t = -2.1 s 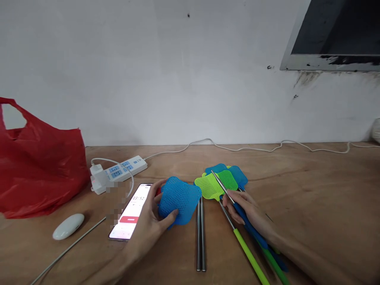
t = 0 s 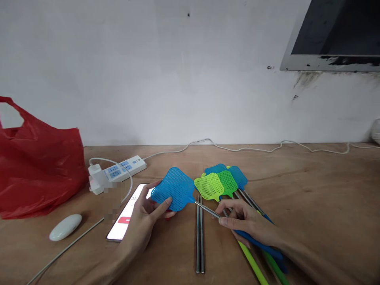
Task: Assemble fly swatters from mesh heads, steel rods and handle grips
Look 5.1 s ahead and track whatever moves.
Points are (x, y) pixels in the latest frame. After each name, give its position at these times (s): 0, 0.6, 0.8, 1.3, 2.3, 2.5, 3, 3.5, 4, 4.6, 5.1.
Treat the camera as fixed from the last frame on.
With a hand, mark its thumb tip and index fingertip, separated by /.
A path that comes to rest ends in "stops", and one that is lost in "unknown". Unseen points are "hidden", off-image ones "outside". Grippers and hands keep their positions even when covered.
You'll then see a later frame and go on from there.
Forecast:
blue mesh swatter head: (173, 189) (176, 191) (181, 188) (266, 183) (268, 191) (281, 184) (270, 183) (255, 184) (217, 171) (224, 180) (218, 182)
steel rod with blue grip: (236, 230) (235, 231) (238, 235) (202, 220) (192, 225) (187, 225) (182, 223) (194, 223) (262, 229) (240, 236) (239, 241)
blue handle grip: hidden hidden hidden (155, 212) (155, 212) (155, 212) (155, 212) (155, 212) (155, 212) (154, 213) (163, 223)
left hand: (174, 198)/(163, 182) (176, 201)/(165, 186) (180, 200)/(169, 180) (190, 219)/(190, 233) (187, 231)/(195, 227) (180, 230)/(190, 230) (173, 233)/(180, 226) (192, 232)/(195, 234) (174, 231)/(173, 247) (151, 226)/(146, 227) (163, 231)/(160, 238)
right hand: (217, 220)/(218, 219) (215, 218)/(214, 224) (213, 217)/(216, 222) (231, 191)/(226, 205) (236, 195)/(228, 205) (244, 190)/(238, 199) (253, 188)/(247, 203) (234, 198)/(223, 207) (230, 188)/(240, 203) (226, 198)/(232, 204) (206, 224)/(208, 225)

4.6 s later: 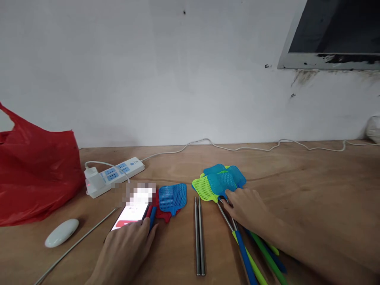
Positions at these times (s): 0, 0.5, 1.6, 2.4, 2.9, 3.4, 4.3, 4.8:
steel rod: (202, 237) (202, 237) (225, 187) (224, 198) (227, 199) (230, 191) (229, 182) (224, 182)
blue handle grip: (153, 217) (161, 228) (184, 230) (180, 231) (201, 229) (218, 227) (235, 230) (236, 234)
blue mesh swatter head: (173, 197) (173, 197) (173, 197) (173, 197) (173, 197) (174, 197) (177, 216) (177, 211)
left hand: (150, 229)/(145, 230) (161, 234)/(160, 241) (185, 232)/(181, 238) (186, 230)/(177, 239) (193, 235)/(188, 236) (164, 209)/(174, 195) (180, 230)/(178, 199) (180, 225)/(175, 199)
right hand: (225, 199)/(231, 204) (205, 226)/(208, 227) (220, 185)/(216, 193) (223, 197)/(221, 197) (219, 204)/(213, 209) (218, 205)/(220, 214) (224, 190)/(219, 193) (222, 191)/(213, 189)

